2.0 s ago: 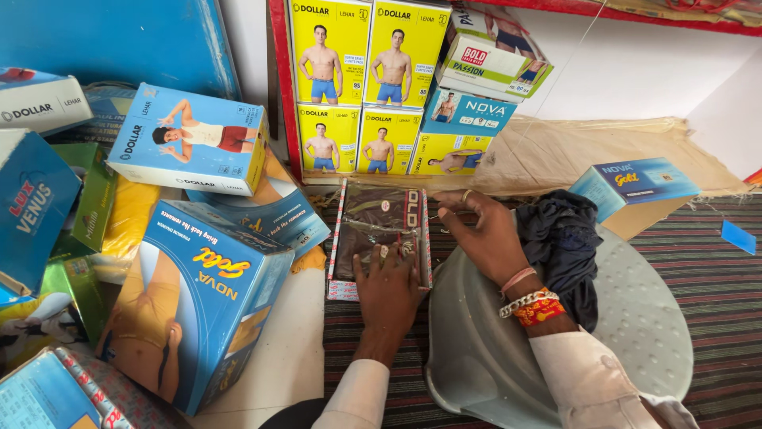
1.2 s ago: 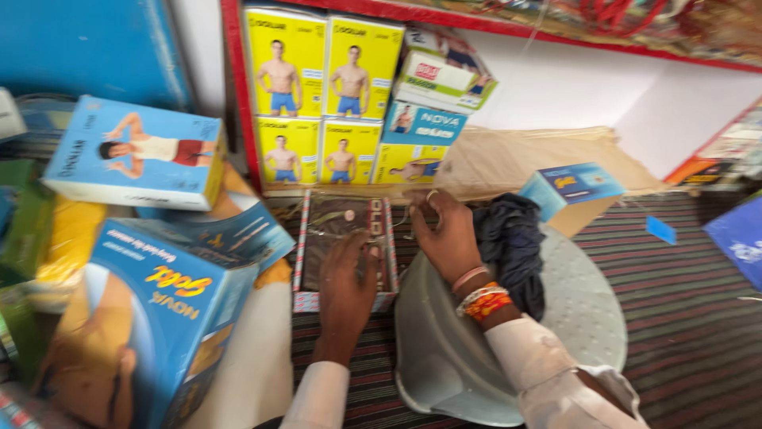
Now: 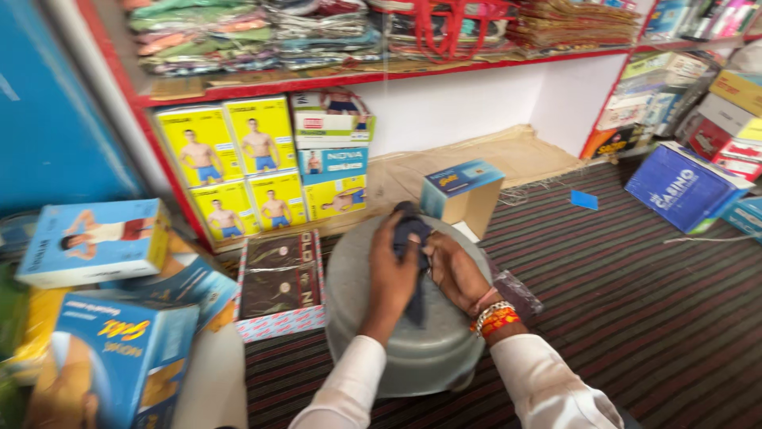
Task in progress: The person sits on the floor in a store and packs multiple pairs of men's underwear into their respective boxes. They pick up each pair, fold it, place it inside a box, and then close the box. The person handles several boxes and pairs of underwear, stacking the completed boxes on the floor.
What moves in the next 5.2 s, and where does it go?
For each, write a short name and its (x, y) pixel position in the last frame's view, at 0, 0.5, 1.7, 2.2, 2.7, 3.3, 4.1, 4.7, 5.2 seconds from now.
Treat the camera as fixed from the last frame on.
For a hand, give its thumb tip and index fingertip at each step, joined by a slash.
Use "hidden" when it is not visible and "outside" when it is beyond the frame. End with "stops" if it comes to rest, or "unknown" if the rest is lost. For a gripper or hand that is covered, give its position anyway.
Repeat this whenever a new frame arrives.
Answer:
dark navy cloth: (412, 248) (483, 228) (477, 210) (449, 219) (426, 226) (421, 212) (462, 276) (376, 241) (375, 290)
maroon underwear in clear plastic packet: (517, 293) (517, 293) (535, 215) (466, 201) (458, 233) (450, 239) (421, 225) (433, 239) (427, 241)
left hand: (416, 233)/(400, 208) (479, 210)/(475, 194) (473, 201)/(462, 186) (467, 230)/(463, 205) (444, 235)/(434, 202) (428, 212)/(421, 200) (461, 245)/(455, 222) (378, 200)/(376, 201) (385, 264)/(401, 220)
right hand: (429, 234)/(427, 242) (523, 255)/(511, 243) (546, 221)/(538, 220) (480, 217)/(462, 207) (458, 235)/(442, 226) (452, 232)/(435, 227) (463, 235)/(438, 226) (459, 233)/(441, 225) (477, 212)/(423, 217)

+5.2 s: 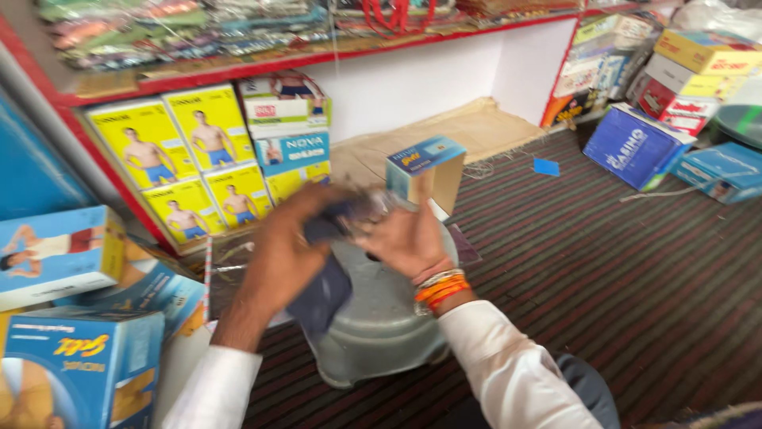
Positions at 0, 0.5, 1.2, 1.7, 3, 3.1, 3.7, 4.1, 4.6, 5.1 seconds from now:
dark navy cloth: (321, 268) (327, 245) (368, 247) (378, 222) (340, 251) (368, 253) (315, 236) (371, 236) (373, 216) (354, 208)
maroon underwear in clear plastic packet: (363, 212) (373, 217) (353, 233) (341, 244) (374, 213) (371, 208) (369, 201) (354, 199) (337, 211) (366, 222)
left hand: (332, 242)/(343, 194) (322, 192)/(291, 169) (361, 228)/(349, 194) (388, 213)/(374, 182) (315, 209)/(307, 205) (342, 212)/(320, 204) (271, 197)/(267, 192) (325, 201)/(303, 210) (384, 215)/(356, 190) (365, 212)/(342, 195)
right hand: (426, 179)/(371, 190) (394, 208)/(392, 192) (378, 217)/(371, 219) (399, 222)/(382, 215) (410, 201)/(399, 194) (404, 201)/(396, 193) (396, 210)/(387, 204) (391, 224)/(373, 218) (389, 216)/(364, 211) (383, 213)/(359, 210)

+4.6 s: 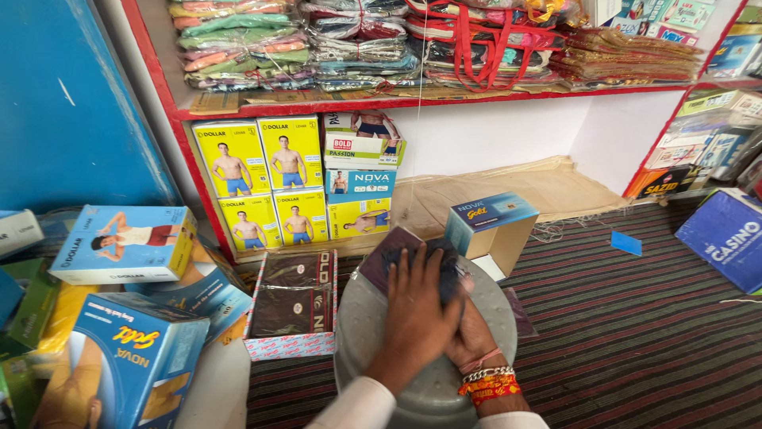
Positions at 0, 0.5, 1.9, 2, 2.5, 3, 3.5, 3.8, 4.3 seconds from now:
dark navy cloth: (435, 268) (414, 253) (330, 247) (310, 243) (412, 279) (395, 304) stops
maroon underwear in clear plastic packet: (402, 260) (429, 277) (409, 267) (417, 263) (440, 254) (361, 273) (281, 253) (286, 275) (289, 275)
left hand: (453, 277)/(429, 245) (431, 266)/(409, 243) (343, 239)/(336, 233) (310, 226)/(310, 222) (411, 308)/(384, 250) (310, 276)/(308, 249) (235, 256)/(233, 244) (286, 299)/(278, 271) (312, 290)/(305, 267)
right hand: (455, 276)/(429, 265) (448, 271)/(424, 262) (427, 276)/(424, 263) (438, 268)/(434, 261) (469, 273)/(459, 254) (393, 273)/(382, 256) (312, 248)/(324, 207) (329, 249)/(330, 238) (333, 246)/(328, 237)

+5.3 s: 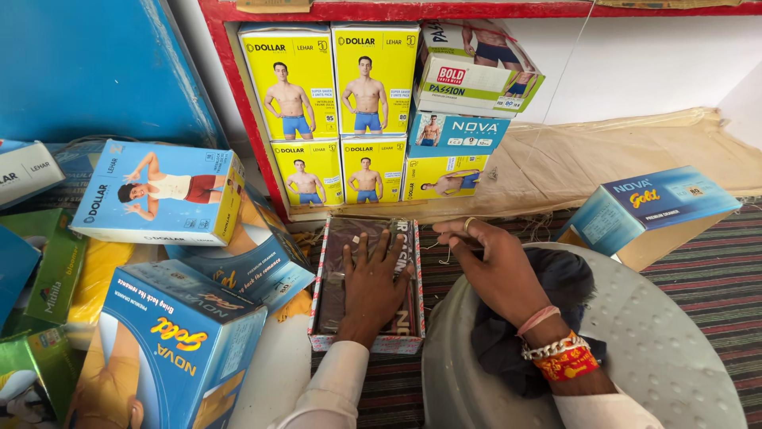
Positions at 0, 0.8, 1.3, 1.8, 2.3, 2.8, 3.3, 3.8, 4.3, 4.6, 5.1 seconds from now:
dark navy cloth: (530, 322) (530, 322) (530, 322) (612, 298) (700, 316) (691, 284) (664, 245) (616, 231) (636, 280) (687, 326) (689, 375)
maroon underwear in clear plastic packet: (700, 358) (700, 358) (700, 358) (700, 358) (645, 335) (729, 306) outside outside outside outside outside
left hand: (411, 267)/(399, 237) (384, 266)/(378, 240) (608, 313)/(576, 252) (723, 339)/(693, 294) outside outside outside outside/(720, 228) outside/(749, 266) outside outside
right hand: (450, 243)/(439, 231) (462, 243)/(450, 232) (570, 201)/(547, 174) outside/(744, 346) (630, 337)/(678, 339) (722, 319)/(738, 317) outside outside/(736, 296) outside outside outside

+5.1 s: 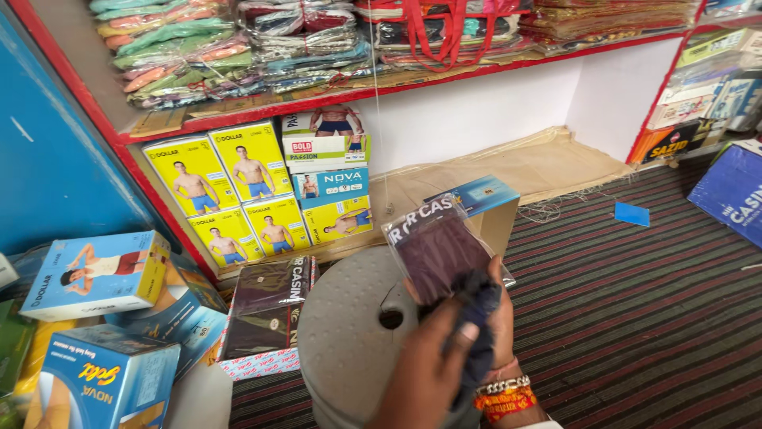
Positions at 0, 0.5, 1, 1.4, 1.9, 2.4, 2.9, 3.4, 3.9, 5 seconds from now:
dark navy cloth: (474, 319) (451, 266) (338, 247) (393, 238) (439, 245) (429, 258) (389, 239) (375, 267) (339, 276) (437, 258)
maroon underwear in clear plastic packet: (441, 248) (427, 240) (416, 254) (413, 227) (414, 291) (430, 294) (421, 309) (422, 308) (439, 278) (445, 294)
left hand: (465, 317)/(455, 288) (481, 301)/(465, 257) (309, 220)/(325, 210) (421, 255)/(401, 227) (469, 268)/(442, 217) (442, 296)/(423, 239) (401, 242)/(377, 228) (388, 280)/(383, 275) (341, 274)/(346, 267) (420, 270)/(417, 232)
right hand: (507, 264)/(450, 256) (488, 256)/(436, 236) (472, 257)/(437, 239) (454, 269)/(470, 228) (480, 273)/(443, 247) (469, 267)/(426, 249) (447, 270)/(409, 259) (451, 267)/(424, 259) (473, 254)/(453, 246) (432, 302)/(428, 283)

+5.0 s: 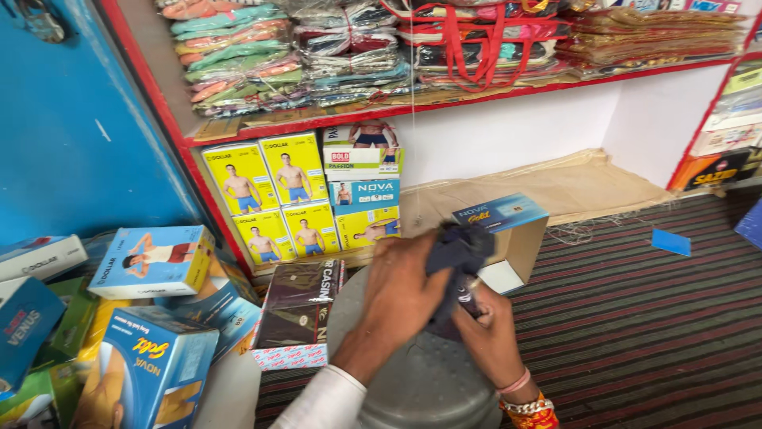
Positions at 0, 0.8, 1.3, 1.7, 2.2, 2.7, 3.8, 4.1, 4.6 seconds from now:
dark navy cloth: (457, 260) (403, 300) (435, 276) (400, 272) (406, 287) (353, 261) (404, 277) (387, 303) (387, 303)
maroon underwear in clear plastic packet: (462, 298) (525, 272) (485, 271) (455, 251) (466, 257) (426, 270) (462, 251) (425, 261) (305, 289)
left hand: (441, 271)/(439, 237) (404, 277)/(407, 282) (441, 267)/(424, 263) (406, 256)/(406, 253) (403, 268)/(416, 283) (335, 242)/(327, 242) (432, 289)/(410, 255) (384, 270)/(376, 251) (273, 292)/(261, 266)
right hand: (449, 304)/(446, 287) (549, 254)/(526, 242) (481, 273)/(460, 265) (521, 259)/(498, 242) (487, 264)/(477, 245) (448, 276)/(448, 257) (496, 263)/(486, 238) (464, 268)/(452, 246) (342, 282)/(338, 267)

